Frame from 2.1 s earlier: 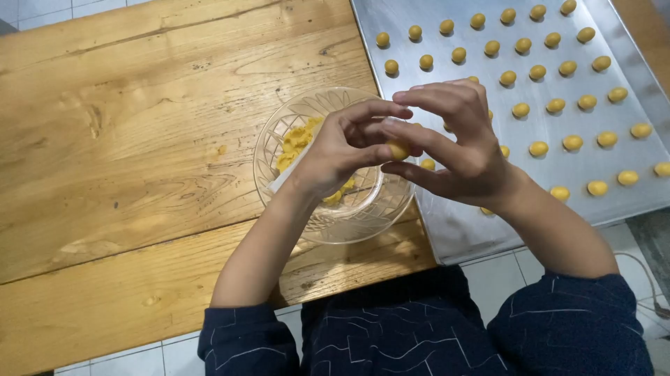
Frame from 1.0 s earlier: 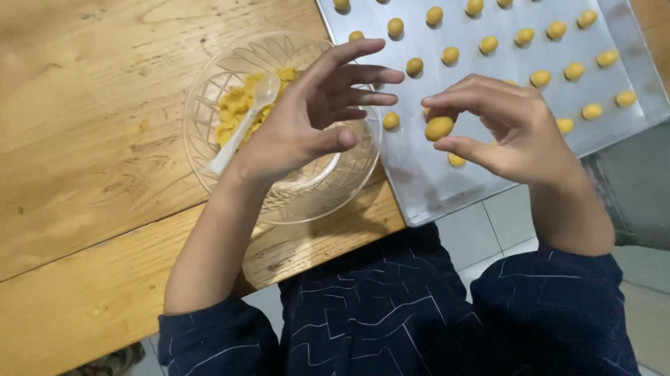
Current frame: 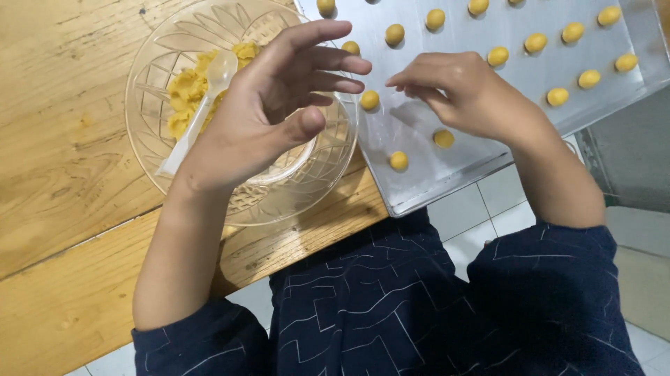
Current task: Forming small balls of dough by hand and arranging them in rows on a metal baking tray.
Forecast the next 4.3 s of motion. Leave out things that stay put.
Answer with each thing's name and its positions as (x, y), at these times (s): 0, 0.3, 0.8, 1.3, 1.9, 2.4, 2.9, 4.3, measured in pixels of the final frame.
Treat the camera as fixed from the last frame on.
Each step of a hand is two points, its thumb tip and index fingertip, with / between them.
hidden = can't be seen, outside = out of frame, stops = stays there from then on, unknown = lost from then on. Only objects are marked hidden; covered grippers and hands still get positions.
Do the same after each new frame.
clear patterned bowl of yellow dough: (242, 112) (242, 112) (242, 112) (242, 112) (242, 112) (243, 116) (241, 120) outside
metal baking tray: (482, 68) (482, 68) (482, 68) (482, 68) (482, 68) (482, 68) (482, 68) (442, 30)
left hand: (324, 118)/(345, 31) (327, 114)/(345, 36) (320, 95)/(338, 29) (309, 89)/(333, 31) (223, 69)/(210, 8) (151, 99)/(140, 89) (141, 103)/(135, 102) (72, 63)/(46, 35)
right hand: (408, 94)/(390, 84) (396, 153)/(390, 153) (390, 94)/(377, 82) (379, 91)/(369, 67) (342, 110)/(330, 82) (341, 132)/(335, 97) (353, 135)/(324, 87) (351, 215)/(387, 211)

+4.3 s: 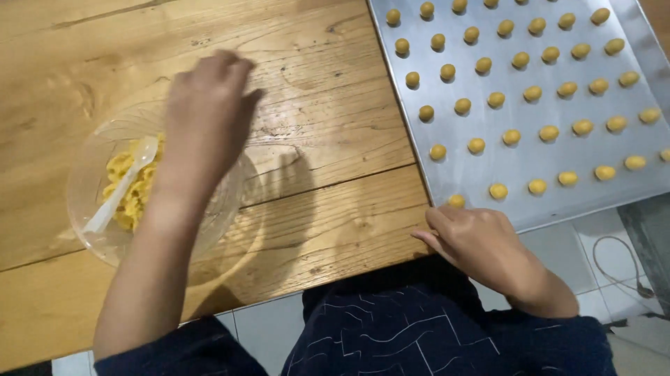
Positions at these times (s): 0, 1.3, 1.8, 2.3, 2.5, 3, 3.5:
metal baking tray: (523, 94) (480, 40) (493, 26) (482, 35) (467, 40) (445, 55) (439, 78)
left hand: (259, 91)/(252, 74) (449, 146)/(421, 140) (351, 112)/(343, 109) (342, 144)/(349, 157) (364, 158)/(363, 153) (466, 226)/(478, 183) (457, 290)/(502, 242)
right hand: (415, 237)/(448, 237) (563, 213)/(565, 219) (600, 187)/(605, 185) (596, 142)/(621, 121) (526, 155)/(550, 118) (514, 128)/(563, 77) (514, 155)/(533, 105)

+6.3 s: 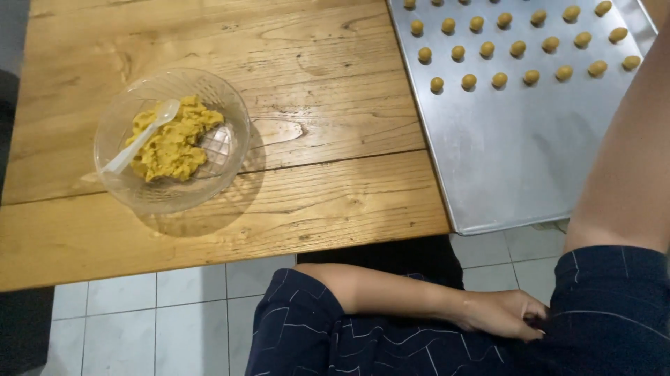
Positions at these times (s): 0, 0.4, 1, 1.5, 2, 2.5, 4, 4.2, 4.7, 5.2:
clear patterned bowl of yellow dough: (173, 140) (173, 140) (177, 151) (315, 138) (365, 132) (364, 134) (363, 135) (364, 134) (347, 142) (345, 141)
metal baking tray: hidden (458, 76) (458, 76) (458, 76) (458, 76) (527, 69) (530, 109) stops
translucent plastic spoon: (143, 136) (143, 136) (143, 136) (143, 136) (143, 136) (143, 136) (143, 136) (143, 136) (329, 115) (353, 126)
left hand: (545, 339)/(558, 339) (489, 330)/(500, 329) (113, 174)/(79, 153) (259, 131)/(245, 106) (293, 109)/(290, 90) (294, 109)/(293, 87) (318, 111)/(311, 94) (335, 128)/(328, 116) (311, 121)/(309, 113) (336, 140)/(332, 125)

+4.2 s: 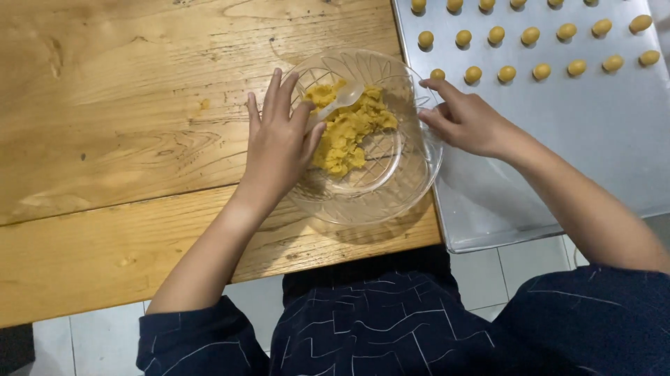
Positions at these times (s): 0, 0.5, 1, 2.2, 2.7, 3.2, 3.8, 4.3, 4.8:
clear patterned bowl of yellow dough: (356, 136) (339, 147) stops
translucent plastic spoon: (325, 111) (310, 102) (335, 116) (339, 121) stops
left hand: (322, 128)/(314, 114) (295, 120)/(291, 110) (325, 146)/(320, 126) (328, 149)/(326, 132) stops
right hand: (425, 115)/(424, 85) (408, 123)/(410, 93) (372, 144)/(353, 129) (374, 156)/(365, 148) (377, 146)/(373, 133) (380, 152)/(375, 146) (368, 156)/(366, 149) stops

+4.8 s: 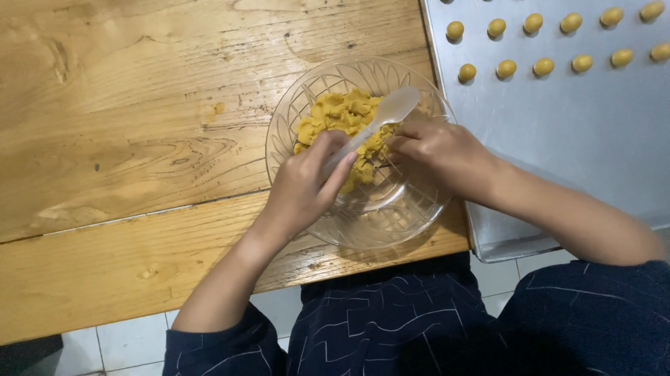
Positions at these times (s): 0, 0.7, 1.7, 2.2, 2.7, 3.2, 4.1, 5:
translucent plastic spoon: (368, 129) (369, 130) (370, 130) (359, 125) (347, 112) (351, 119) (350, 115) (353, 121)
small piece of yellow dough: hidden hidden hidden hidden (402, 137) (407, 138) (412, 133) (397, 150)
left hand: (357, 160)/(354, 142) (355, 162)/(352, 144) (355, 161)/(351, 145) (349, 158)/(344, 144) (333, 146)/(335, 131) (336, 150)/(338, 135) stops
right hand: (396, 160)/(393, 150) (406, 158)/(404, 156) (395, 169)/(389, 167) (397, 170)/(392, 174) (406, 133)/(383, 130) (403, 144)/(385, 138) (399, 156)/(389, 143) (391, 162)/(381, 144)

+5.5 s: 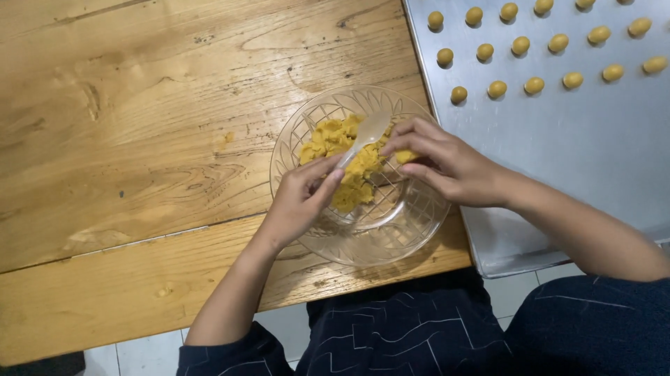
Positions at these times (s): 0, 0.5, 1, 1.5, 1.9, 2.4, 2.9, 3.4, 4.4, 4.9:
translucent plastic spoon: (354, 149) (359, 155) (360, 157) (367, 169) (368, 175) (371, 181) (373, 179) (370, 174) (364, 164) (370, 173)
small piece of yellow dough: (406, 156) (431, 161) (417, 135) (395, 157) (390, 158) (400, 161) (399, 159) (398, 152) (390, 138) (397, 149)
left hand: (341, 175)/(349, 156) (347, 182)/(356, 163) (346, 182)/(357, 166) (352, 192)/(363, 177) (356, 196)/(365, 179) (360, 203)/(369, 184) (362, 200)/(370, 180) (357, 198)/(366, 181) (342, 186)/(358, 169) (350, 193)/(366, 175)
right hand: (401, 165)/(379, 148) (399, 172)/(422, 177) (418, 146)/(398, 127) (395, 160)/(388, 150) (395, 164)/(381, 152) (397, 169)/(382, 155) (394, 164)/(382, 155) (408, 151)/(386, 129) (405, 144)/(399, 136) (410, 141)/(394, 127)

